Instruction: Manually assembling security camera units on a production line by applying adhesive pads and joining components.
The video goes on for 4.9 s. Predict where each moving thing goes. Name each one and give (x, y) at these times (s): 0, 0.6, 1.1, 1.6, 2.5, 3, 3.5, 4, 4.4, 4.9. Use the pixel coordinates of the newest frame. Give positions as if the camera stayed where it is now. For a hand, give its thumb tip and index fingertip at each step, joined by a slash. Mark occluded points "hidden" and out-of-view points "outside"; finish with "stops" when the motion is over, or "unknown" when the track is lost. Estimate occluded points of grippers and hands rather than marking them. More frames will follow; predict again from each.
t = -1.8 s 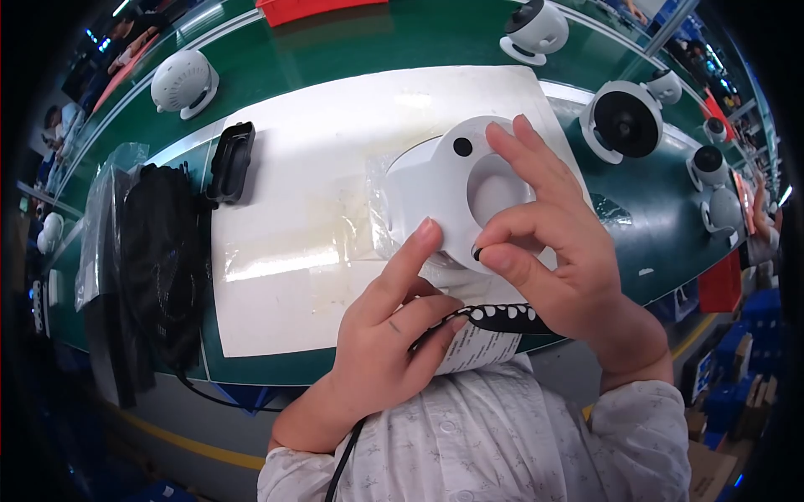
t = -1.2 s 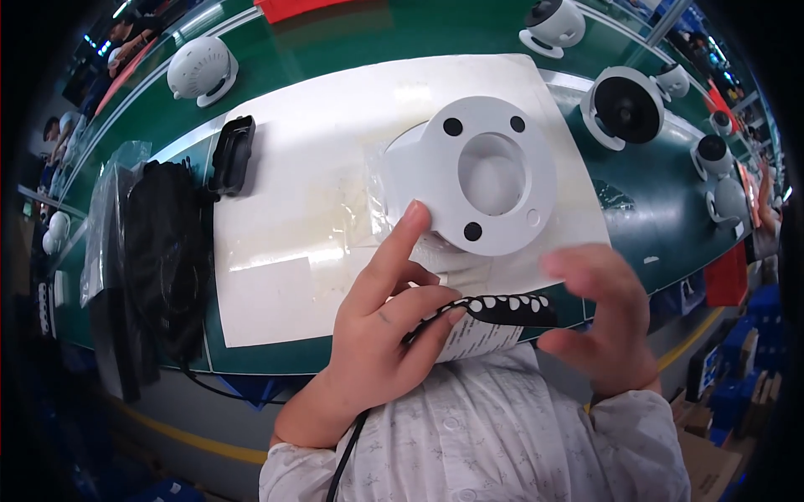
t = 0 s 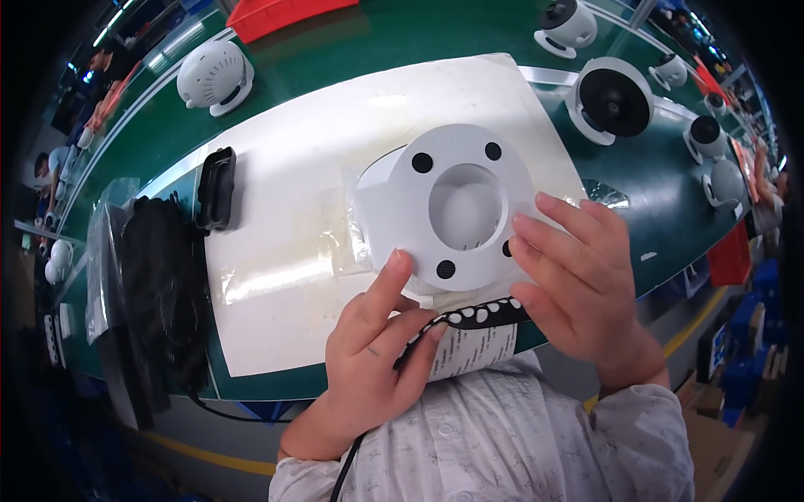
white camera unit with ring base: (446, 208) (439, 58) outside stops
white camera unit with ring base: (567, 25) (567, 25) (567, 25) (598, 32) (430, 203) (433, 195) (433, 195) (431, 198) (435, 207) (433, 208)
black adhesive pad sheet: (467, 329) (451, 339) (445, 340) (438, 339) (435, 341) (442, 345) (452, 344) (457, 332) stops
left hand: (431, 329)/(427, 315) (413, 336)/(408, 322) (404, 337)/(395, 323) (399, 337)/(390, 322) (402, 341)/(397, 326) (387, 358)/(388, 332) (411, 348)/(414, 339) (417, 326)/(422, 310) (414, 319)/(413, 306) (422, 320)/(422, 307)
right hand: (526, 293)/(526, 258) (485, 92)/(481, 76) (474, 53)/(473, 56) (566, 56)/(581, 52) (500, 146)/(481, 123) (465, 342)/(463, 309) (477, 338)/(492, 318) (495, 148)/(491, 83) (494, 152)/(488, 104) (536, 174)/(503, 145)

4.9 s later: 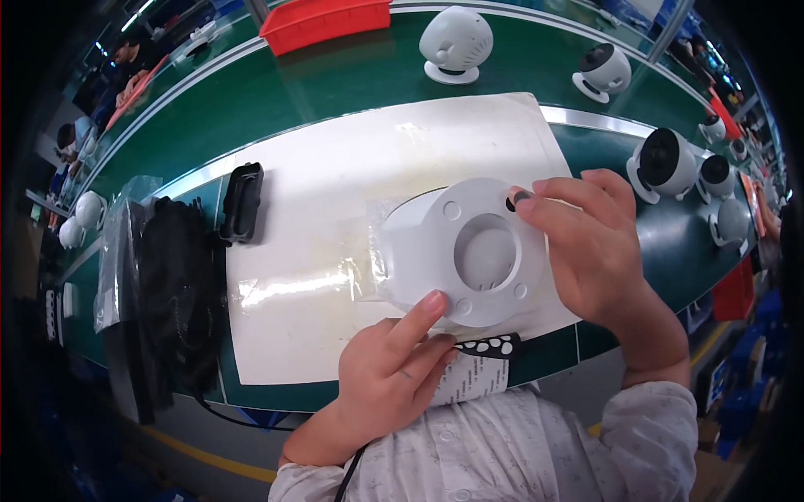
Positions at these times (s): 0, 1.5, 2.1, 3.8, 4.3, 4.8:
white camera unit with ring base: (456, 44) (519, 47) (597, 126) (588, 125) stops
black adhesive pad sheet: (475, 363) (474, 364) (471, 367) (421, 451) (440, 406) (445, 426)
left hand: (441, 352)/(443, 341) (448, 348)/(447, 343) (445, 350)/(446, 337) (341, 444)/(302, 464) (412, 422)/(397, 421) (425, 433)/(397, 431)
right hand: (559, 228)/(534, 203) (496, 88)/(504, 74) (575, 192)/(578, 173) (495, 420)/(622, 415) (491, 407)/(502, 388) (494, 416)/(505, 409)

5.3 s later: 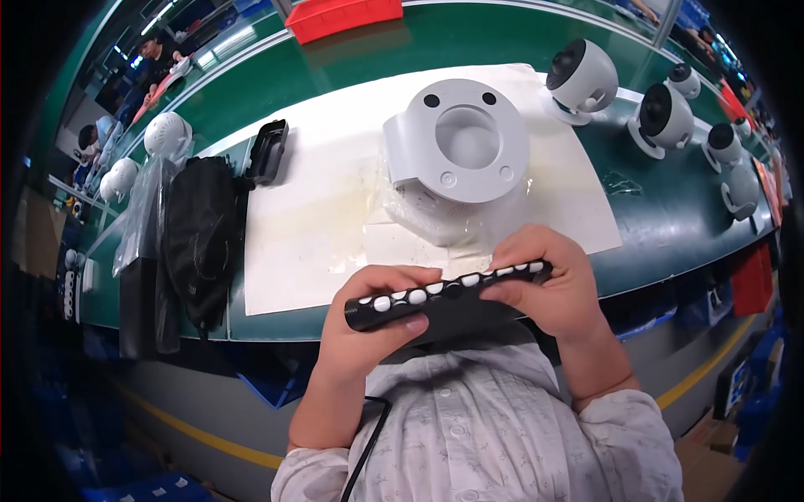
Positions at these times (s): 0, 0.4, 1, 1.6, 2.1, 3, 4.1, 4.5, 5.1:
white camera unit with ring base: (457, 144) (457, 144) (457, 144) (457, 144) (462, 157) (472, 164) (467, 27) (508, 31) (508, 31)
white camera unit with ring base: (168, 136) (168, 136) (168, 136) (168, 136) (168, 136) (168, 136) (168, 136) (179, 110) (250, 77)
black adhesive pad sheet: (452, 301) (450, 303) (438, 310) (463, 278) (479, 266) (462, 273) (333, 297) (324, 289) (330, 310)
left hand: (425, 323)/(410, 293) (425, 318)/(418, 296) (429, 317)/(430, 299) (439, 296)/(443, 268) (448, 278)/(448, 254) (451, 272)/(442, 250) (314, 324)/(289, 305) (313, 316)/(298, 289) (311, 330)/(290, 314)
right hand: (484, 304)/(499, 272) (491, 297)/(489, 246) (483, 294)/(477, 259) (510, 263)/(506, 231) (534, 185)/(519, 121) (470, 227)/(484, 192) (419, 62)/(423, 62) (269, 113)/(279, 109) (326, 39)/(336, 35)

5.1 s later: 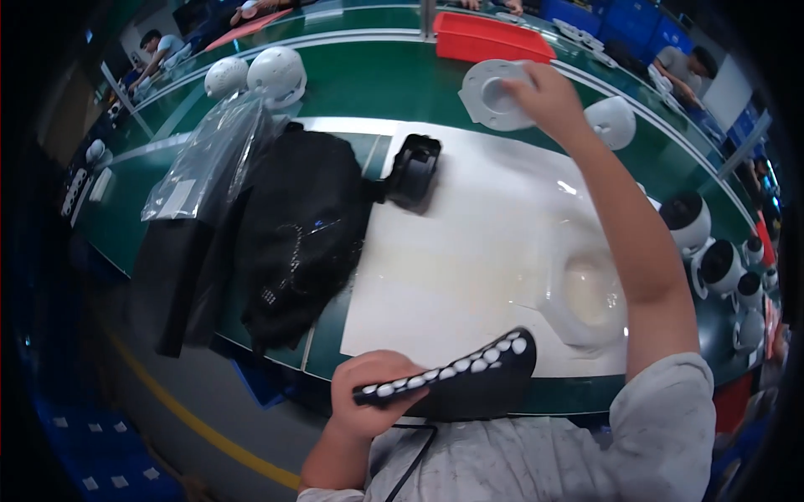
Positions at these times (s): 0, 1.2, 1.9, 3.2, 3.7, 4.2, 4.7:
white camera unit with ring base: (500, 94) (628, 278) stops
black adhesive pad sheet: (462, 379) (576, 397) (566, 408) (604, 372) (598, 370) (598, 366) (598, 362)
left hand: (424, 390)/(414, 373) (542, 408)/(539, 396) (533, 416)/(540, 406) (572, 379)/(585, 361) (564, 380)/(575, 367) (566, 379)/(576, 362) (567, 378)/(579, 356)
right hand: (512, 80)/(516, 79) (610, 397)/(632, 354) (609, 391)/(619, 374) (681, 273)/(738, 217) (670, 273)/(695, 229) (652, 256)/(669, 176) (674, 289)/(680, 271)

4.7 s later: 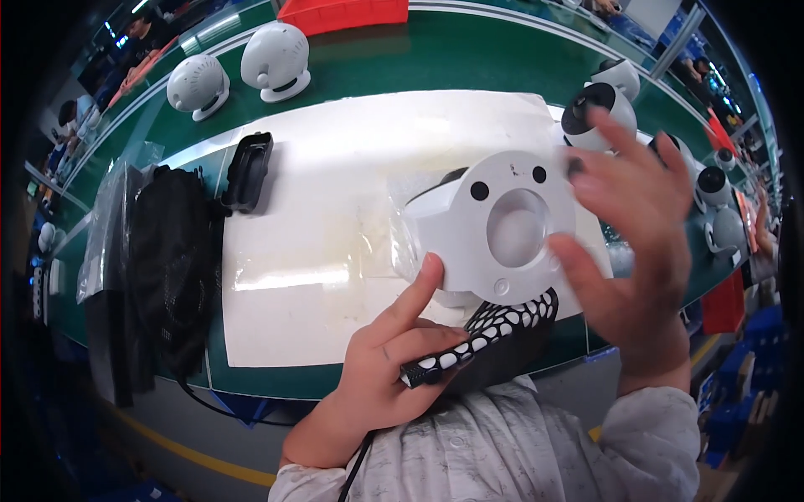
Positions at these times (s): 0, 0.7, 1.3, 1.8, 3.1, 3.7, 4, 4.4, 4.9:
white camera unit with ring base: (490, 228) (492, 222) (491, 223) (493, 225) (539, 45) (553, 51) stops
white camera unit with ring base: (275, 59) (275, 59) (275, 59) (275, 59) (275, 59) (432, 11) outside (529, 250) (492, 224)
black adhesive pad sheet: (492, 336) (491, 337) (478, 350) (489, 343) (466, 356) (449, 355) (455, 361) (469, 357) (464, 367)
left hand: (454, 360)/(458, 336) (447, 347)/(451, 325) (446, 348)/(440, 335) (453, 354)/(450, 336) (420, 384)/(418, 363) (409, 380)/(401, 362) (417, 389)/(417, 369) (426, 376)/(413, 365) (436, 373)/(418, 356)
right hand: (579, 227)/(571, 202) (555, 301)/(556, 267) (519, 326)/(527, 310) (542, 312)/(552, 306) (517, 64)/(517, 62) (430, 85)/(431, 64) (539, 64)/(523, 63) (571, 226)/(529, 221) (512, 349)/(533, 298)

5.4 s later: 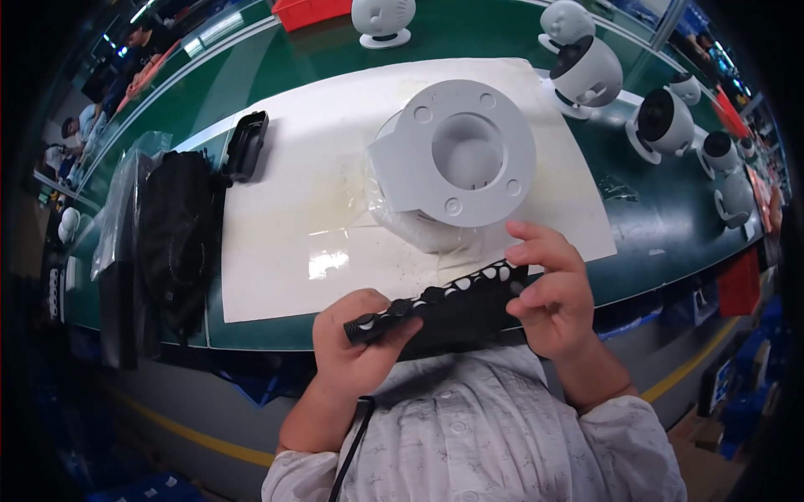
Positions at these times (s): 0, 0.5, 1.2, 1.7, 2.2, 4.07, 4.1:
black adhesive pad sheet: (446, 310) (446, 307) (479, 283) (478, 282) (470, 290) stops
left hand: (414, 322)/(396, 321) (421, 328)/(409, 319) (438, 300)/(423, 277) (443, 297)/(427, 272) (440, 297)/(439, 276) (430, 303)/(428, 282) (432, 299)/(427, 279)
right hand: (493, 301)/(514, 297) (470, 363)/(474, 351) (519, 148)/(464, 74) (451, 126)/(433, 24) (491, 172)/(456, 124) (498, 257)/(505, 252) (500, 238)/(506, 234)

